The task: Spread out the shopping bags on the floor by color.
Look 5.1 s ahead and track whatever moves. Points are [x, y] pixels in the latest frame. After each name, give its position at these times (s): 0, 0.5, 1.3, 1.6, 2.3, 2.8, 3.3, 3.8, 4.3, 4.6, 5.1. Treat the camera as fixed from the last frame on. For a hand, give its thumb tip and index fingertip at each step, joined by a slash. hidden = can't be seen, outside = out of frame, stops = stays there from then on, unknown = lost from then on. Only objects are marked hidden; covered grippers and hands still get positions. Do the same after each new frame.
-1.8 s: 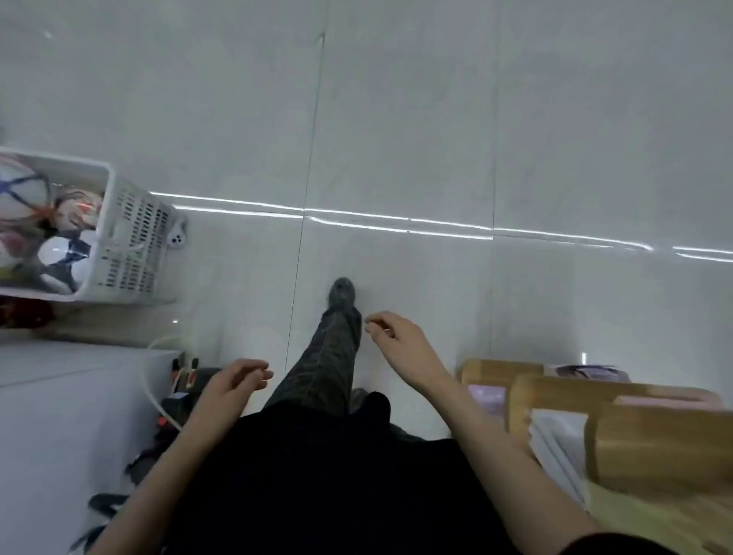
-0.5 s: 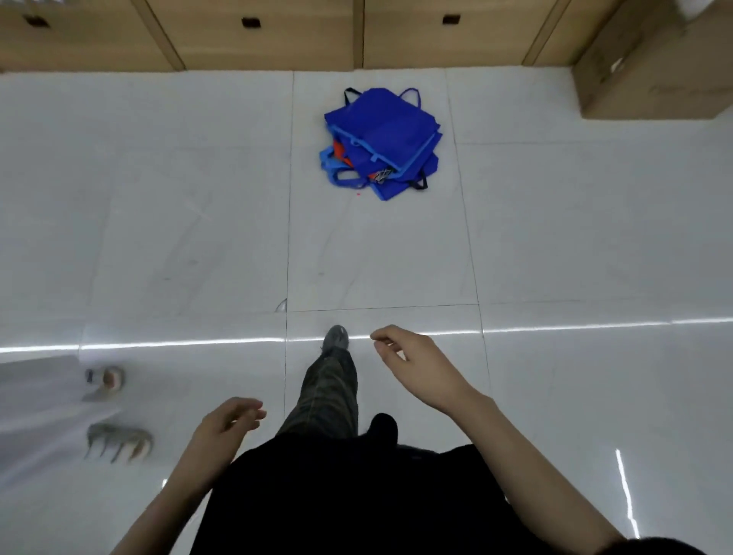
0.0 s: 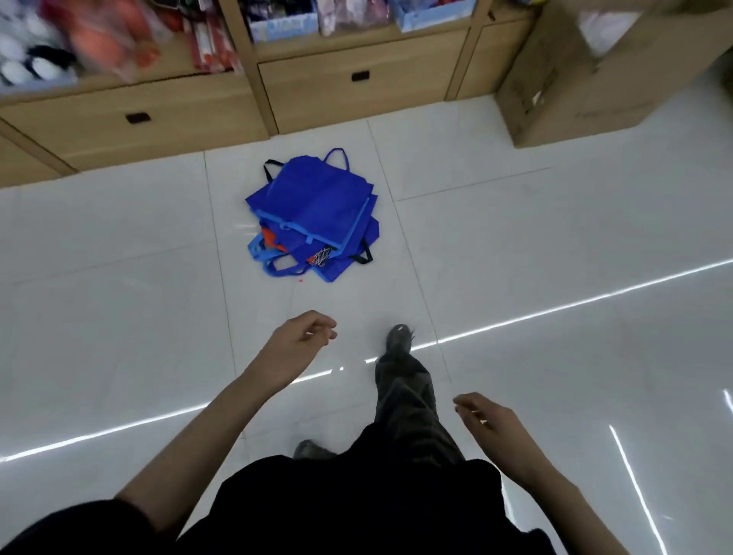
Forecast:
dark blue tote bag: [314, 200] [314, 200] [314, 200] [314, 200] [324, 199] [359, 220] [417, 253] [417, 284] [418, 285] [435, 294] [442, 310]
light blue tote bag: hidden hidden hidden hidden [326, 216] [326, 216] [326, 216] [326, 216] [355, 221] [388, 253] [378, 266]
left hand: [326, 332]/[337, 330] [357, 199]/[366, 196] [396, 99]/[396, 92] [384, 161]/[383, 156] [347, 214]/[349, 233] [373, 249]/[370, 254] [408, 270]/[408, 289] [398, 281]/[394, 299] [399, 280]/[394, 298] [419, 290]/[419, 308] [435, 311]/[435, 326]
right hand: [458, 410]/[447, 408] [445, 131]/[435, 138] [417, 52]/[416, 62] [368, 128]/[372, 132] [340, 187]/[334, 178] [359, 204]/[347, 207] [383, 240]/[372, 248] [366, 246]/[349, 241] [371, 246]/[376, 241] [408, 271]/[399, 282] [387, 276]/[385, 289]

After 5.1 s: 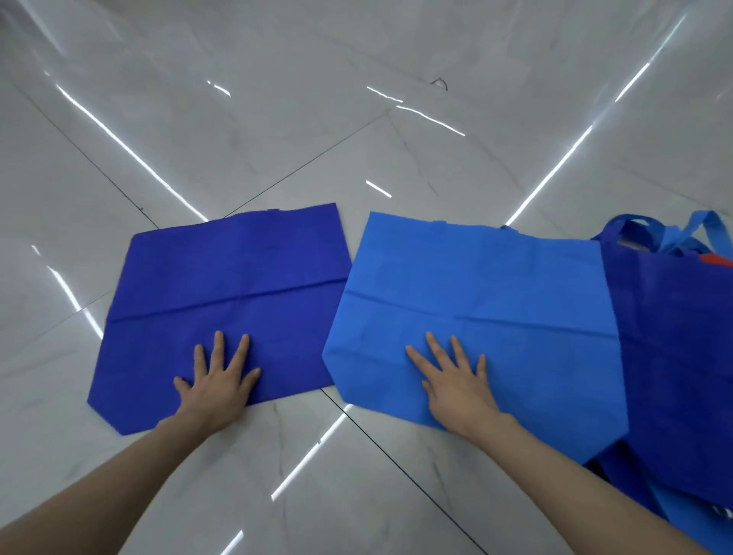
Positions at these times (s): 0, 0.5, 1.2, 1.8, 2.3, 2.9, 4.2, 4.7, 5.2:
dark blue tote bag: [223, 309] [202, 303] [258, 336] [258, 336] [258, 336] hidden hidden hidden hidden
light blue tote bag: [481, 332] [423, 265] [430, 256] stops
dark blue tote bag: [676, 360] [676, 360] [676, 360] outside [399, 382] [149, 323] [215, 381] stops
red printed tote bag: hidden hidden hidden outside outside hidden [660, 392] [413, 461] [358, 470]
left hand: [257, 367]/[245, 332] [294, 348]/[278, 315] [402, 363]/[390, 332] [517, 364]/[502, 376] [285, 352]/[288, 344] [112, 358]/[63, 339] [539, 386]/[524, 396] [344, 394]/[341, 371] [409, 509]/[382, 420]
right hand: [427, 377]/[407, 341] [365, 335]/[377, 301] [522, 376]/[531, 349] [540, 469]/[545, 422] [492, 424]/[450, 384] [291, 393]/[266, 357] [592, 474]/[599, 481] [527, 497]/[508, 410] [500, 432]/[533, 393]

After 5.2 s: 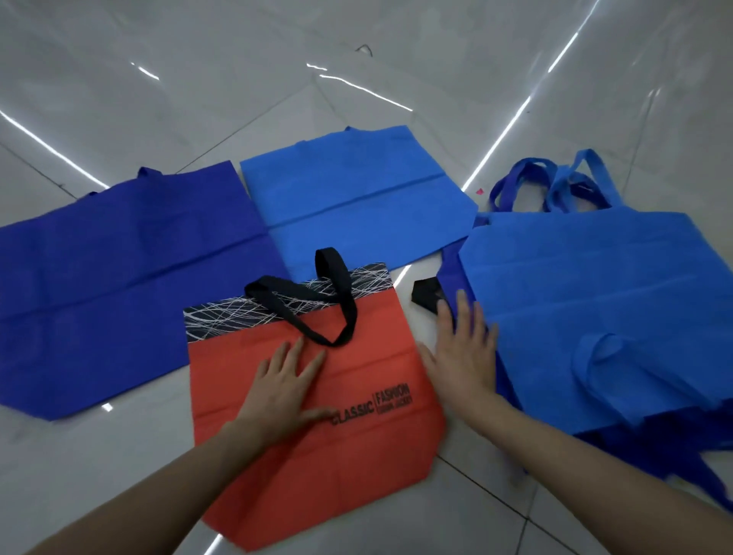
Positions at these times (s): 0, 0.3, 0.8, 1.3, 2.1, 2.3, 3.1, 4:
red printed tote bag: [312, 406] [334, 428] stops
light blue tote bag: [596, 309] [606, 312] [409, 289] [349, 247] [375, 187] [316, 201] stops
dark blue tote bag: hidden hidden [600, 324] [600, 324] [600, 324] [608, 324] [543, 301] [424, 270]
left hand: [343, 409]/[321, 351] [336, 396]/[335, 373] [321, 253]/[333, 280] [372, 321]/[376, 317] [357, 265]/[351, 253] [356, 267]/[350, 259] [443, 279]/[431, 286] [379, 341]/[376, 345]
right hand: [420, 342]/[445, 307] [485, 356]/[496, 349] [405, 371]/[395, 372] [439, 307]/[437, 317] [458, 323]/[483, 302] [498, 304]/[498, 308] [477, 379]/[457, 370] [475, 317]/[486, 344]

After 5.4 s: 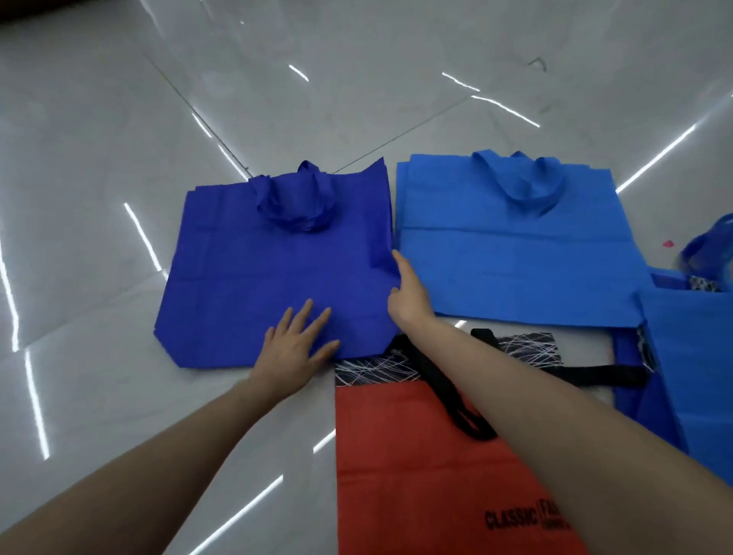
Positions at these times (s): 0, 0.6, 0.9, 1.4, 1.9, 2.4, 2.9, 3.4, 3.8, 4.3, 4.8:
dark blue tote bag: [281, 275] [475, 329] stops
light blue tote bag: [693, 366] [693, 366] [693, 366] outside [599, 332] [558, 245] [550, 230] stops
left hand: [341, 341]/[324, 306] [489, 354]/[470, 332] [548, 383]/[539, 362] [613, 367]/[603, 374] [500, 256]/[497, 248] [528, 296]/[502, 250] [509, 300]/[495, 273] [685, 425]/[665, 406] [668, 439]/[659, 442] [702, 433]/[682, 400] [729, 417]/[696, 387]
right hand: [397, 287]/[396, 248] [606, 404]/[641, 379] [696, 446]/outside outside/[723, 471] [569, 463]/[588, 386] [603, 345]/[583, 321] [618, 336]/[633, 305] [727, 531]/outside outside/[711, 551] outside/[715, 538] outside

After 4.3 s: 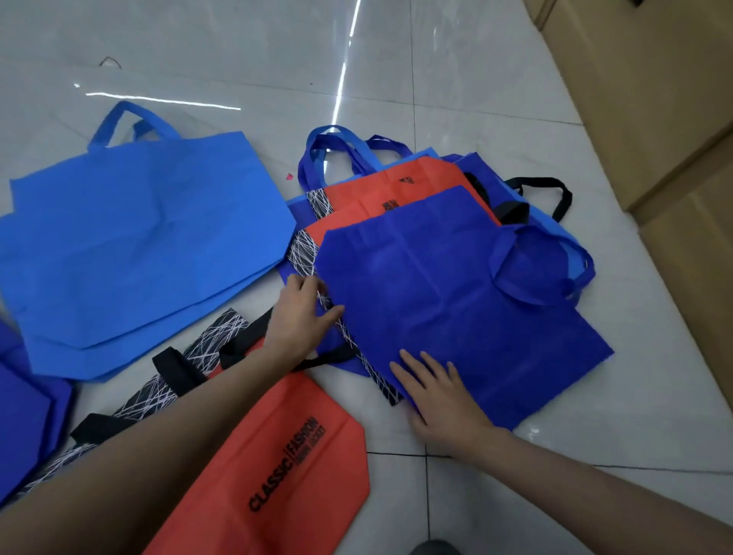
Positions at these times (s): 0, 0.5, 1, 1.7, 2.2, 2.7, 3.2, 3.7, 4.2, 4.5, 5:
dark blue tote bag: [452, 303] [460, 337] [364, 289] outside outside outside stops
red printed tote bag: [338, 229] [338, 229] [338, 229] [338, 229] [338, 229] [338, 229] [338, 229] [377, 350] [250, 471] [227, 496] [209, 502]
left hand: [340, 305]/[323, 291] [363, 277]/[343, 270] [235, 281]/[224, 278] outside [1, 465]/outside [140, 373]/[142, 356] [249, 357]/[253, 347] [245, 365]/[245, 356] [114, 434]/[108, 413] [93, 473]/[64, 442] [225, 442]/[234, 376]
right hand: [392, 402]/[391, 359] [536, 402]/[553, 418] [492, 293]/[500, 286] [15, 286]/[27, 270] [4, 396]/[1, 361] [251, 318]/[262, 291] [337, 351]/[367, 302] [268, 304]/[301, 338] [300, 340]/[298, 296] [264, 442]/[232, 401] [367, 333]/[402, 291]

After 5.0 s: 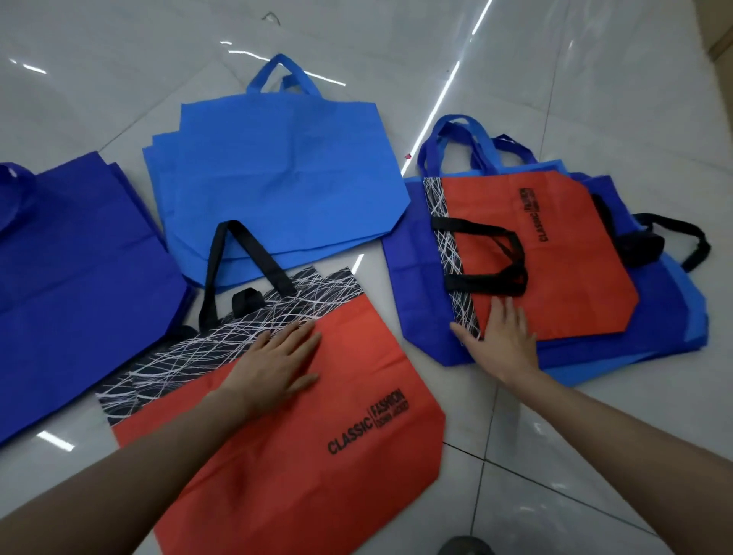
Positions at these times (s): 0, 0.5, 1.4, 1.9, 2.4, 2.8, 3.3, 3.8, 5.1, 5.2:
small red printed tote bag: [529, 254] [517, 353] [335, 400] [290, 416] [306, 434] stops
dark blue tote bag: [415, 280] [415, 280] [415, 280] [415, 280] [512, 287] [415, 319] [340, 291] [51, 281] [139, 253] [139, 253]
left hand: [317, 376]/[323, 324] [330, 378]/[322, 330] [353, 360]/[332, 323] [348, 401]/[344, 344] [376, 287]/[376, 297] [322, 306]/[316, 280] [223, 299]/[217, 284] outside [383, 254]/[373, 247] [402, 261]/[387, 250]
right hand: [453, 325]/[496, 296] [402, 306]/[422, 325] [423, 343]/[430, 330] [431, 348]/[449, 305] [438, 340]/[443, 311] [472, 318]/[505, 297] [462, 265]/[466, 275] [201, 215]/[206, 220] [501, 282]/[514, 265] [533, 285]/[554, 269]

